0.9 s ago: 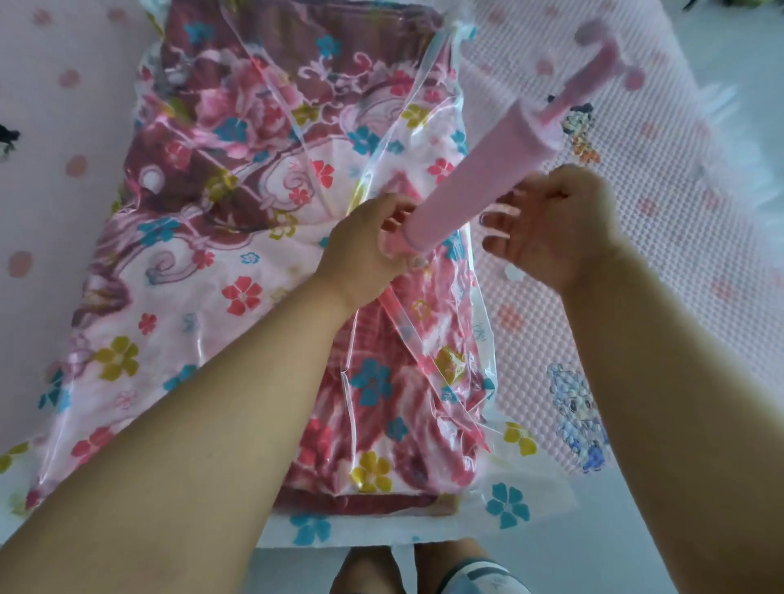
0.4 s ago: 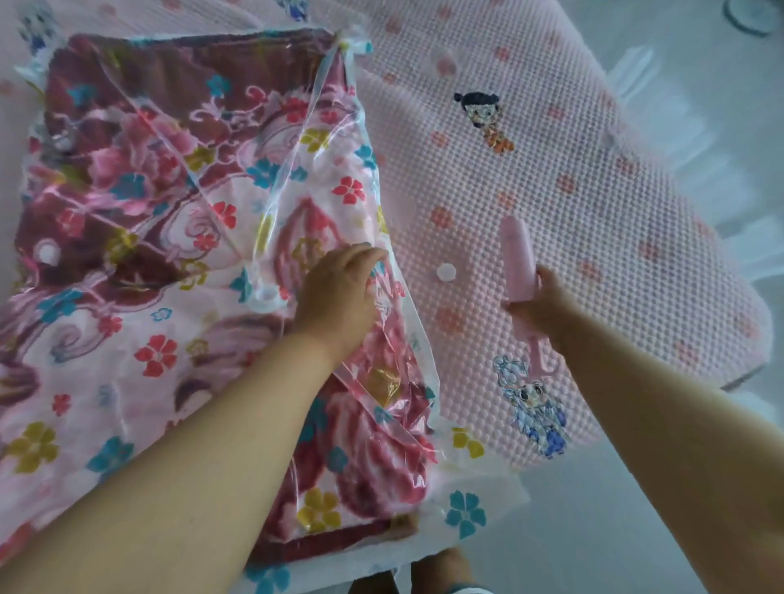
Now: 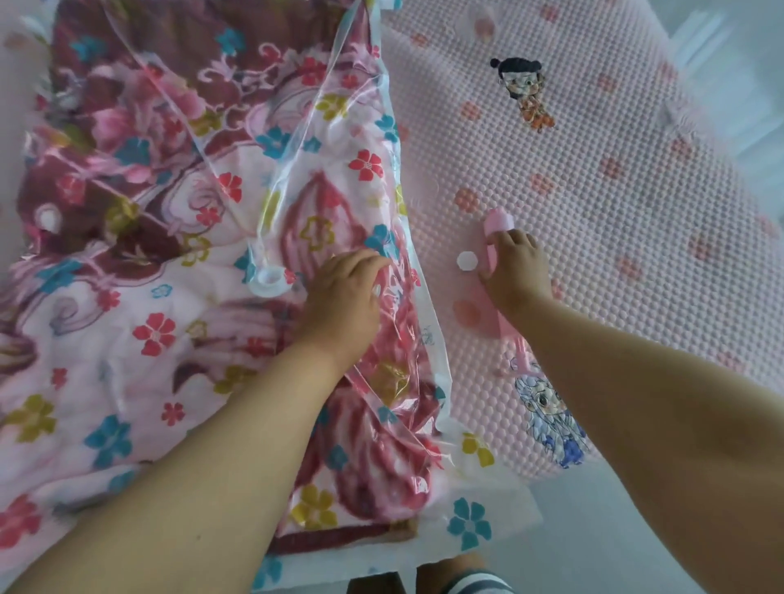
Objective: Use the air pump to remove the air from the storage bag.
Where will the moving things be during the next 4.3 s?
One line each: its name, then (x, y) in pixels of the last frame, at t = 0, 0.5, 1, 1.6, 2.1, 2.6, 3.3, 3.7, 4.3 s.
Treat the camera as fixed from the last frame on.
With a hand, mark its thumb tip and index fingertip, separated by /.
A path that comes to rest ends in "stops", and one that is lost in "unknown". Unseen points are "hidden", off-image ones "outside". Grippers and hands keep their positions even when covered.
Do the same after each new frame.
pink hand air pump: (508, 288) (310, 412) stops
small white valve cap: (467, 261) (459, 266) (269, 267) (263, 281) stops
left hand: (363, 288)/(381, 254) (321, 286)/(324, 260) (268, 320)/(239, 286) stops
right hand: (486, 261)/(492, 235) (460, 266)/(459, 261) (275, 288)/(264, 256) (274, 285)/(249, 267) (263, 285)/(273, 258) (261, 288)/(271, 256) (243, 275)/(290, 252) (246, 282)/(298, 264) (255, 286)/(283, 263)

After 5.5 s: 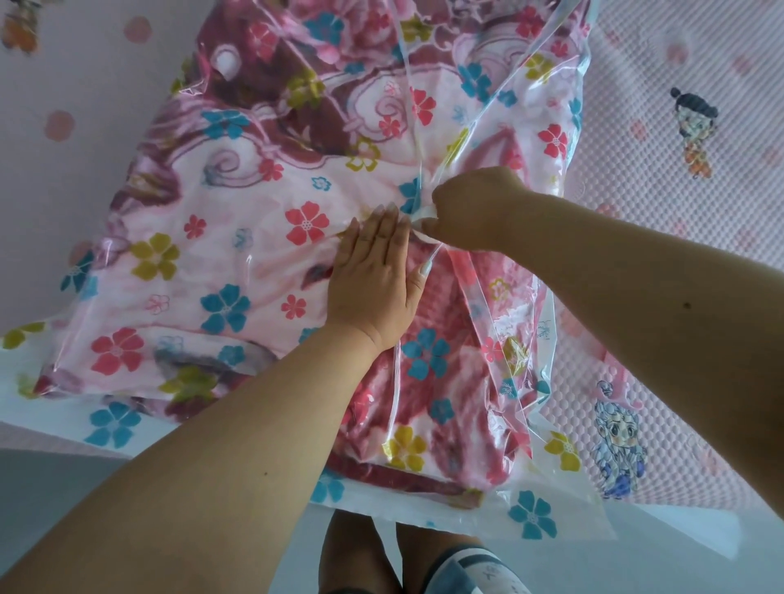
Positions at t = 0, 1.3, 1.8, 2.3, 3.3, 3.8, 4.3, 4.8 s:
floral vacuum storage bag with bedding: (363, 197) (363, 197) (363, 197) (365, 202) (112, 158) outside outside outside
left hand: (423, 255)/(395, 215) (386, 245)/(369, 194) (216, 255)/(161, 215) (226, 221)/(157, 163) outside outside outside outside
right hand: (410, 215)/(450, 213) (447, 202)/(473, 203) (514, 213)/(541, 203) (480, 217)/(551, 213) (183, 166)/(306, 158) outside/(95, 113) outside outside

